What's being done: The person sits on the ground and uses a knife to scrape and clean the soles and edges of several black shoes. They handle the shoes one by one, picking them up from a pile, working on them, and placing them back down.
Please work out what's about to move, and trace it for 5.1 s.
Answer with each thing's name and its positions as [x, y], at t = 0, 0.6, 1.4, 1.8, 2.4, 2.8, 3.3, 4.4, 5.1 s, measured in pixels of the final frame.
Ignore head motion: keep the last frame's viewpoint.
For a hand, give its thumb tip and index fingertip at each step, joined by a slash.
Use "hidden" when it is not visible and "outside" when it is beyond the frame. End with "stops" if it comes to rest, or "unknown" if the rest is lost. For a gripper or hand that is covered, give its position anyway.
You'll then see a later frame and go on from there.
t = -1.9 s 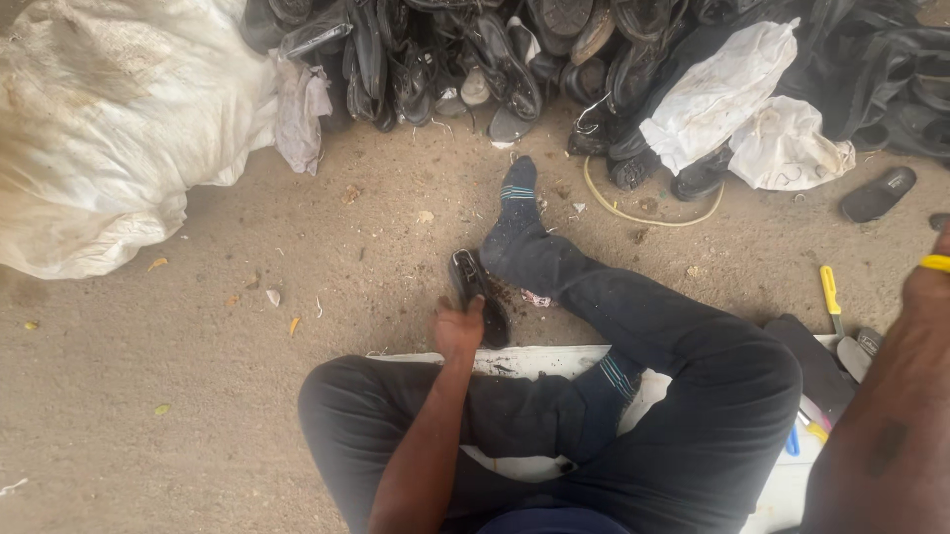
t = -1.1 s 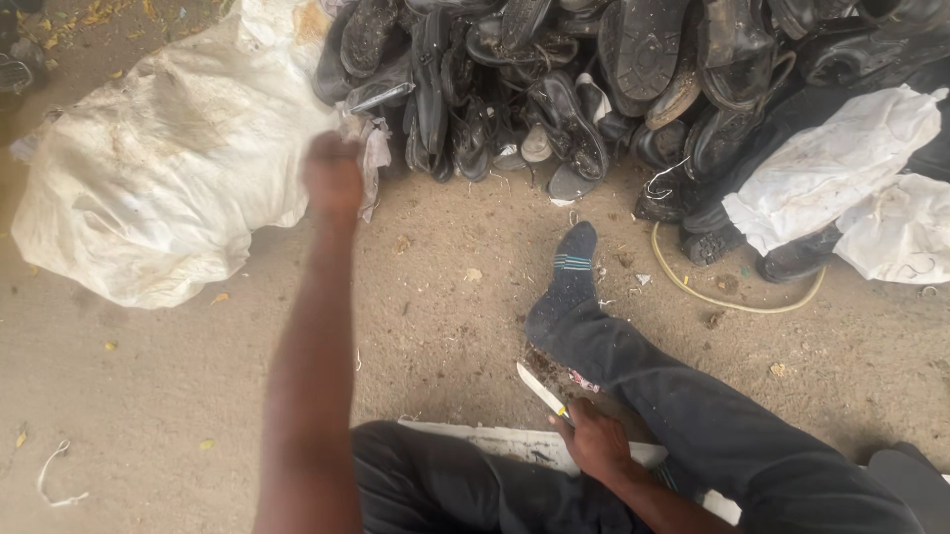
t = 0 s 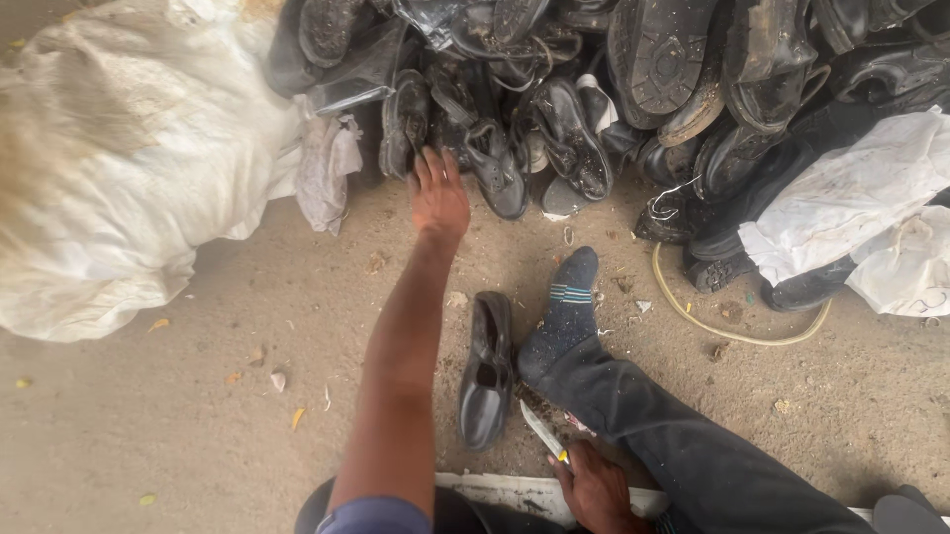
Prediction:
yellow-handled knife: [552, 442] [542, 438] [546, 428] [557, 463] [550, 452] [544, 457] [539, 418] [590, 416] [552, 389]
black strap shoe: [485, 371] [485, 371] [485, 371] [485, 371] [485, 371] [485, 371] [485, 371] [525, 373] [517, 376]
dirty black shoe: [494, 166] [536, 204] stops
pale pink bag: [327, 166] [327, 166] [327, 166] [343, 157] [439, 374] [400, 408] stops
small dusty black shoe: [404, 122] [404, 122] [404, 122] [404, 122] [410, 142] [440, 162] [477, 297] [470, 296] [470, 296]
small black treaded shoe: hidden hidden hidden hidden [410, 213] [399, 219] [435, 270] [432, 277] [432, 277]
left hand: [458, 190]/[443, 148] [437, 266]/[430, 247] outside [348, 187]/[320, 184] [431, 157]/[374, 155] [453, 201]/[408, 190] [458, 295]/[433, 277] [518, 381]/[507, 371] [522, 375]/[509, 388]
right hand: [554, 462]/[570, 460] [547, 458]/[560, 449] [553, 450]/[566, 442] [563, 484]/[575, 478] [556, 473]/[568, 463] [554, 481]/[564, 468] [544, 436]/[557, 426] [586, 438]/[598, 444] [552, 416]/[558, 390]

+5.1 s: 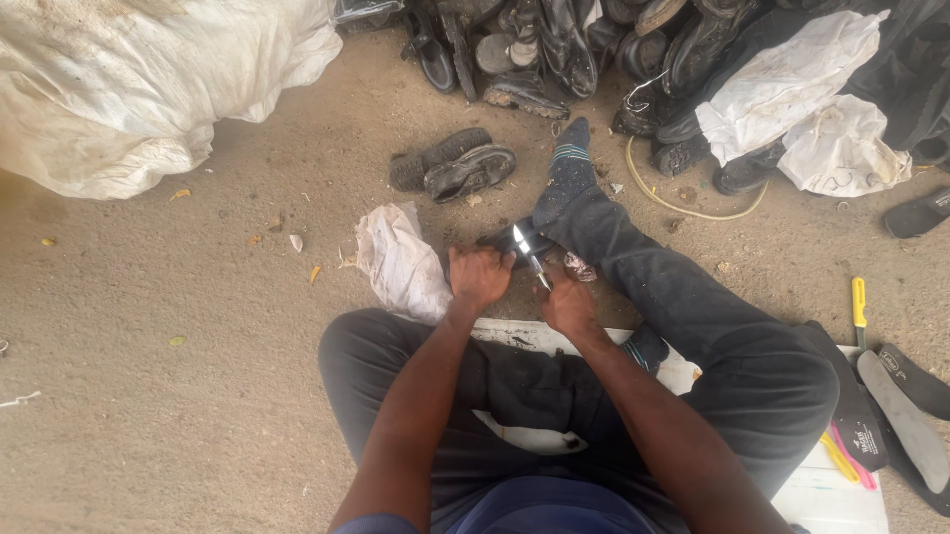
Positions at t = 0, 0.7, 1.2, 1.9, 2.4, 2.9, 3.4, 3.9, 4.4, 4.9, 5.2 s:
yellow-handled knife: [536, 266] [532, 278] [530, 285] [512, 292] [490, 314] [497, 314] [542, 311] [526, 325] [529, 332] [517, 363] [545, 323]
black strap shoe: [508, 246] [512, 247] [512, 245] [516, 245] [513, 246] [516, 248] [541, 262] [541, 260] [547, 272] stops
left hand: [511, 253]/[498, 270] [513, 259]/[500, 275] [507, 254]/[498, 270] [505, 254]/[497, 261] [497, 248]/[498, 253] [481, 279]/[476, 274] [542, 282]/[534, 278] [534, 279]/[529, 280] [533, 269]/[523, 266] [539, 265]/[532, 265] [533, 273]/[525, 277]
right hand: [536, 287]/[541, 267] [547, 312]/[548, 281] [539, 308]/[541, 285] [513, 299]/[506, 292] [485, 318]/[485, 295] [496, 327]/[501, 307] [539, 313]/[538, 290] [524, 341]/[528, 319] [524, 347]/[524, 336] [517, 382]/[511, 359] [560, 364]/[562, 335]

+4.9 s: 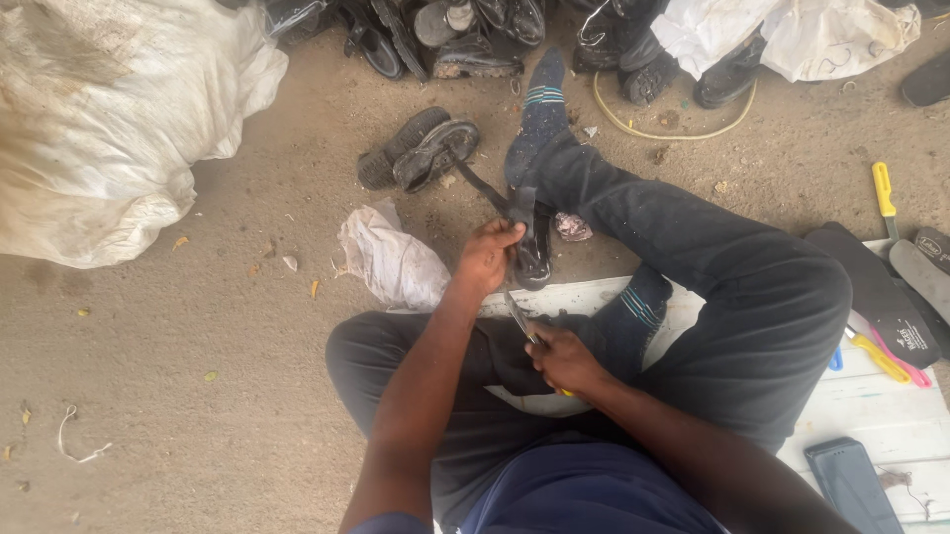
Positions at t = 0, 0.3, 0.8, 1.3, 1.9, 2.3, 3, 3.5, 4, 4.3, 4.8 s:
yellow-handled knife: [527, 329] [540, 285] [505, 299] [599, 265] [577, 228] [579, 249] [558, 250] [549, 269] [560, 253] [582, 243] [584, 279]
black strap shoe: [530, 240] [528, 240] [524, 239] [530, 237] [471, 241] [466, 244] [470, 242] [470, 242] [470, 242] [469, 239] [470, 225]
crumpled pink scrap: [572, 227] [572, 227] [572, 227] [572, 227] [572, 227] [571, 230] [540, 212] [435, 196] [220, 172] stops
left hand: [526, 228]/[520, 230] [524, 238]/[517, 244] [526, 234]/[523, 239] [524, 276]/[524, 268] [522, 266]/[525, 254] [530, 265]/[528, 250] [546, 218]/[542, 223] [442, 187]/[446, 185] [445, 214]/[434, 199] [531, 254]/[533, 242] [528, 225]/[530, 213]
right hand: [529, 348]/[521, 327] [563, 323]/[560, 294] [527, 325]/[520, 295] [598, 278]/[595, 260] [585, 266]/[584, 224] [581, 273]/[574, 247] [559, 269]/[555, 241] [563, 282]/[543, 259] [570, 261]/[557, 242] [588, 257]/[577, 238] [588, 294]/[583, 276]

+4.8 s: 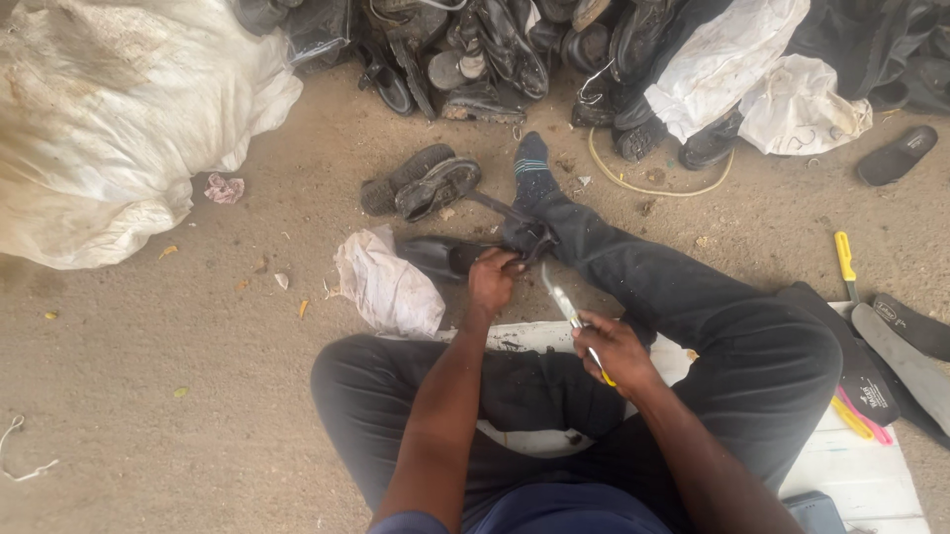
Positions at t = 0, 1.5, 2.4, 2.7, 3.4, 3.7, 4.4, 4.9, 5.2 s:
yellow-handled knife: [573, 319] [520, 289] [494, 299] [515, 312] [532, 291] [525, 296] [502, 313] [506, 323] [496, 312]
black strap shoe: [469, 258] [462, 256] [460, 252] [461, 255] [500, 257] [500, 254] [495, 264] [496, 265] [500, 256]
left hand: [521, 263]/[523, 252] [506, 261]/[504, 253] [459, 245]/[453, 237] [474, 284]/[476, 265] [496, 262]/[491, 257] [495, 264]/[494, 260] [472, 256]/[467, 253] [475, 304]/[481, 289] [482, 301]/[477, 292]
right hand: [576, 334]/[571, 316] [525, 306]/[522, 289] [497, 312]/[493, 290] [519, 321]/[520, 308] [542, 306]/[536, 294] [532, 308]/[528, 299] [501, 326]/[498, 310] [507, 333]/[506, 320] [498, 320]/[493, 319]

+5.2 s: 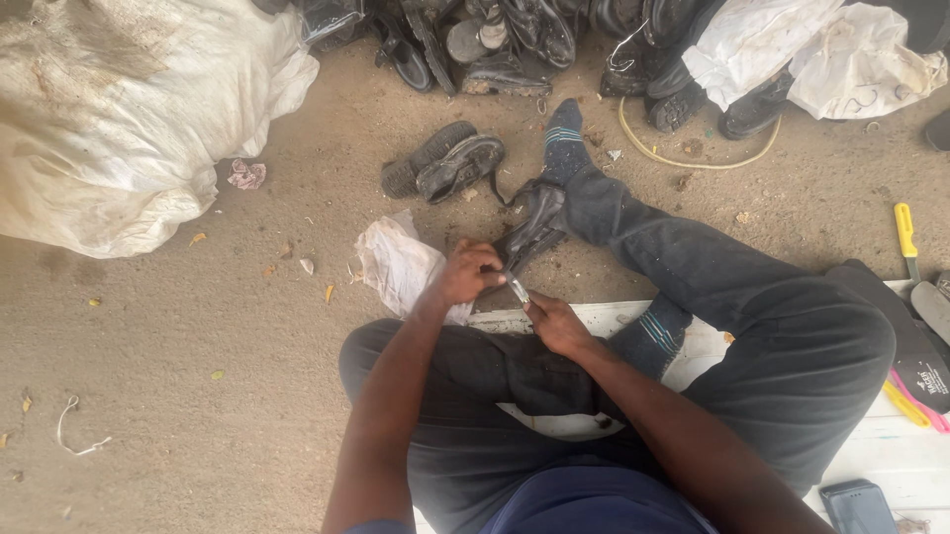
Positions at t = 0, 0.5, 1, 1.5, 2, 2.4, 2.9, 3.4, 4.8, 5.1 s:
yellow-handled knife: [521, 294] [498, 315] [505, 345] [535, 377] [539, 348] [529, 275] [525, 317] [523, 352] [563, 304] [536, 306]
black strap shoe: [525, 237] [516, 246] [525, 270] [552, 278] [549, 281] [539, 282] [535, 285] stops
black leather shoe upper: hidden [516, 218] [512, 233] [527, 244] [501, 230] [495, 231] [472, 239] [426, 289] [504, 247] [361, 205]
left hand: [506, 283]/[502, 273] [503, 265]/[500, 266] [517, 269]/[519, 266] [532, 268]/[533, 268] [528, 270]/[519, 268] [513, 281]/[503, 281] [494, 281]/[482, 288] [422, 315]/[417, 315] [483, 289]/[477, 269] [394, 237]/[343, 211]
right hand: [523, 302]/[518, 300] [500, 332]/[494, 326] [497, 351]/[496, 340] [519, 376]/[526, 357] [528, 362]/[533, 346] [535, 296]/[535, 268] [530, 333]/[528, 306] [534, 365]/[522, 334] [571, 325]/[568, 297] [550, 326]/[549, 297]

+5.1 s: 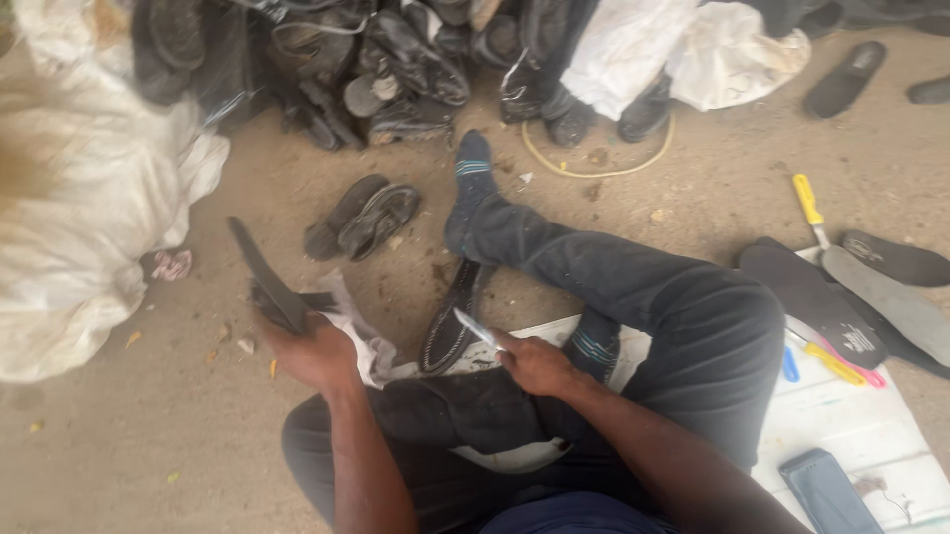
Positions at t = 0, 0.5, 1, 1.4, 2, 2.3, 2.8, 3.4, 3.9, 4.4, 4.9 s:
yellow-handled knife: [484, 335] [488, 348] [505, 300] [508, 296] [497, 306] [504, 283] [439, 224] [389, 72] [524, 138] [523, 247] [523, 323]
black strap shoe: [453, 319] [453, 319] [449, 334] outside hidden hidden hidden hidden hidden hidden hidden
pale pink bag: [356, 329] [356, 329] [356, 329] [356, 329] [368, 327] [380, 239] [426, 266] [343, 243] [455, 185] hidden hidden
small glossy black shoe: hidden hidden hidden hidden hidden hidden hidden [373, 284] [326, 297] [349, 286] [409, 266]
left hand: [314, 305]/[253, 293] [532, 231]/[512, 209] [417, 347]/[413, 352] outside [320, 281]/[322, 294] [365, 270]/[372, 274] [445, 297]/[446, 290] [310, 235]/[306, 222] [311, 252]/[300, 236] [348, 328]/[329, 307] [403, 295]/[386, 293]
right hand: [500, 353]/[496, 323] [493, 357]/[484, 330] [509, 322]/[512, 303] [511, 319]/[511, 296] [502, 327]/[504, 307] [504, 310]/[510, 292] [442, 252]/[443, 227] [361, 147]/[368, 103] [495, 184]/[513, 140] [704, 218]/[728, 187] [533, 346]/[533, 320]

